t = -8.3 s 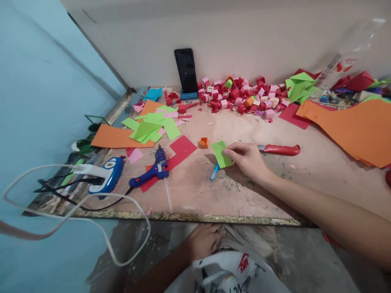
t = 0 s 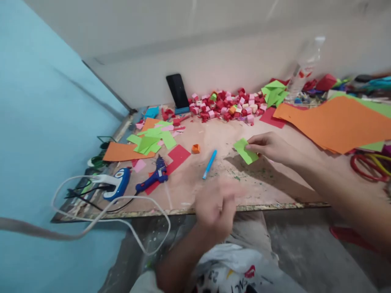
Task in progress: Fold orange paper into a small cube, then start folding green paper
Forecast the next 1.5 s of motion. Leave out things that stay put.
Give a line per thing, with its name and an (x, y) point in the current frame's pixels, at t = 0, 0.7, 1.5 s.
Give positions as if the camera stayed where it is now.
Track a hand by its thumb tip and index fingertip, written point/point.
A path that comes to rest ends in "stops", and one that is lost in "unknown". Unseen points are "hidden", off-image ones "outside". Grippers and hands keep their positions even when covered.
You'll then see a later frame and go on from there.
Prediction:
small folded green paper: (246, 151) (218, 150) (216, 151)
left hand: (227, 201)/(237, 204) (178, 90)/(158, 84) (180, 91)/(167, 80)
right hand: (245, 149)/(252, 156) (218, 146)/(218, 152) (216, 145)/(215, 152)

